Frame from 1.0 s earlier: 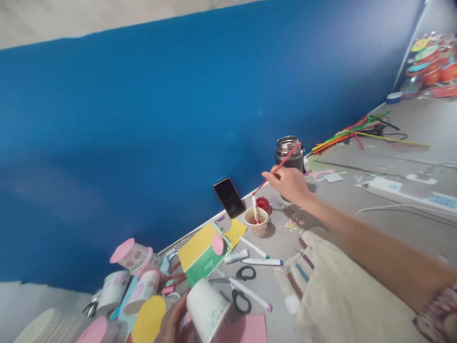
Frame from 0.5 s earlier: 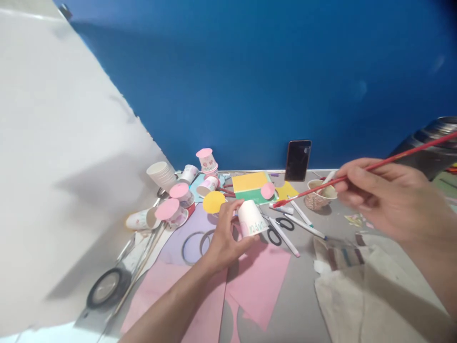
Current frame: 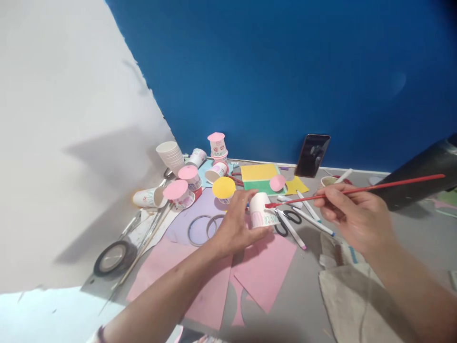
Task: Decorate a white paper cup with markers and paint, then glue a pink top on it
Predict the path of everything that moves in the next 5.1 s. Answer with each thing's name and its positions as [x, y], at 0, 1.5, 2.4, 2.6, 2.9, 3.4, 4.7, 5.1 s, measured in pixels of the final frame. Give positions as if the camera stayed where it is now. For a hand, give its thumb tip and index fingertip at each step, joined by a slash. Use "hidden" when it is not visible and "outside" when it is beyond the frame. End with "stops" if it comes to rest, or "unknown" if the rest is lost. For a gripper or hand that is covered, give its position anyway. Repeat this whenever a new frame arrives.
right hand: [323, 188]/[320, 195] [325, 189]/[320, 197] [338, 183]/[334, 188] [342, 180]/[336, 187] [339, 181]/[335, 188] [333, 187]/[326, 193] [325, 190]/[320, 198] [325, 190]/[321, 199]

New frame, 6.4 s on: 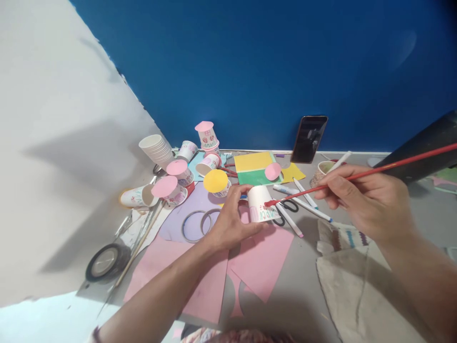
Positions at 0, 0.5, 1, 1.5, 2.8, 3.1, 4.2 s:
long red paintbrush: [363, 173] [363, 172] [366, 172] [365, 172] [375, 167] [375, 166] [378, 180]
right hand: [324, 176]/[318, 188] [324, 174]/[317, 185] [322, 177]/[317, 186] [320, 177]/[315, 186] [332, 170]/[325, 182] [334, 169]/[327, 182] [343, 185]/[335, 187]

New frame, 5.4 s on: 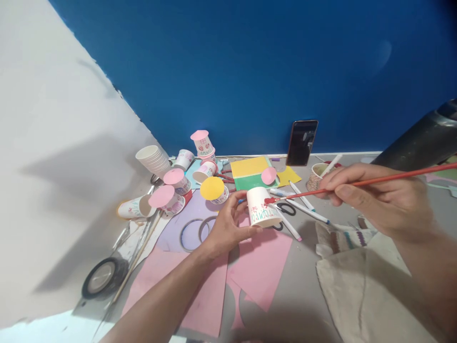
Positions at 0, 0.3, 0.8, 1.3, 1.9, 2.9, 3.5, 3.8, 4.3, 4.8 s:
white paper cup with green grass drawing: [261, 207] [262, 208] [262, 207] [262, 207] [262, 207] [265, 208] [268, 214] [256, 204] stops
long red paintbrush: [364, 183] [365, 183] [366, 182] [367, 180] [365, 181] [331, 206] [305, 214] [351, 184] [335, 192] [337, 191]
left hand: [266, 230]/[251, 196] [266, 230]/[252, 195] [265, 231]/[251, 195] [264, 230]/[250, 195] [265, 230]/[250, 196] [268, 232]/[252, 196] [267, 238]/[258, 193] [256, 224]/[248, 191] [255, 225]/[247, 191] [258, 228]/[250, 193]
right hand: [333, 187]/[326, 191] [331, 188]/[324, 191] [332, 186]/[325, 189] [333, 186]/[326, 189] [332, 188]/[325, 191] [290, 220]/[285, 181] [281, 235]/[271, 190] [342, 183]/[318, 183] [328, 188]/[318, 194] [324, 194]/[312, 198]

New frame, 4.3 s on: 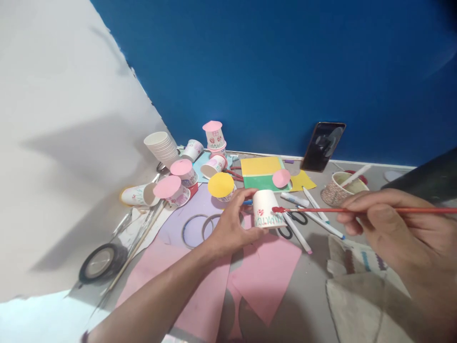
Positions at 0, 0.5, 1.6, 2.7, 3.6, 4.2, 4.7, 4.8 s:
long red paintbrush: [375, 211] [377, 209] [379, 207] [392, 202] [399, 201] stops
right hand: [365, 204]/[351, 209] [357, 210]/[342, 213] [360, 204]/[345, 208] [358, 199]/[341, 206] [366, 196]/[347, 206] [359, 198]/[339, 207] [367, 199]/[346, 207] [362, 200]/[343, 209]

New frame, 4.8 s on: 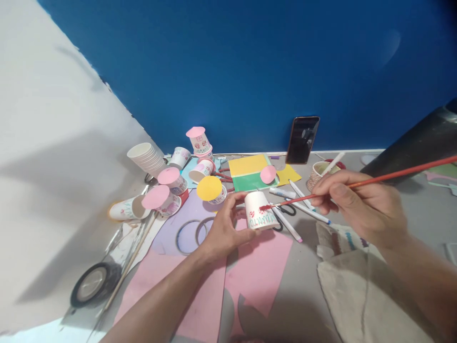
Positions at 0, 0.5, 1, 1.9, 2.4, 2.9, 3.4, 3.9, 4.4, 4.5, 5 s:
long red paintbrush: [358, 184] [363, 181] [365, 181] [367, 180] [368, 178] [367, 181] [367, 179] [369, 178] [370, 178] [368, 178] [372, 176]
right hand: [331, 186]/[318, 197] [341, 183]/[326, 192] [345, 179]/[330, 191] [342, 180]/[327, 191] [340, 178]/[325, 189] [342, 181]/[326, 191] [341, 178]/[325, 188] [342, 177]/[327, 188] [341, 177]/[325, 188] [340, 178]/[324, 190] [346, 175]/[330, 186]

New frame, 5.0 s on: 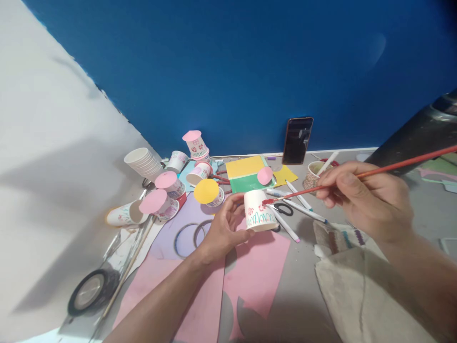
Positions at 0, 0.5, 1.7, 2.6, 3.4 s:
long red paintbrush: [360, 175] [360, 175] [369, 183] [332, 232] [336, 202]
right hand: [336, 175]/[321, 186] [334, 177]/[319, 188] [325, 177]/[308, 177] [293, 204]/[283, 188] [314, 201]/[306, 217]

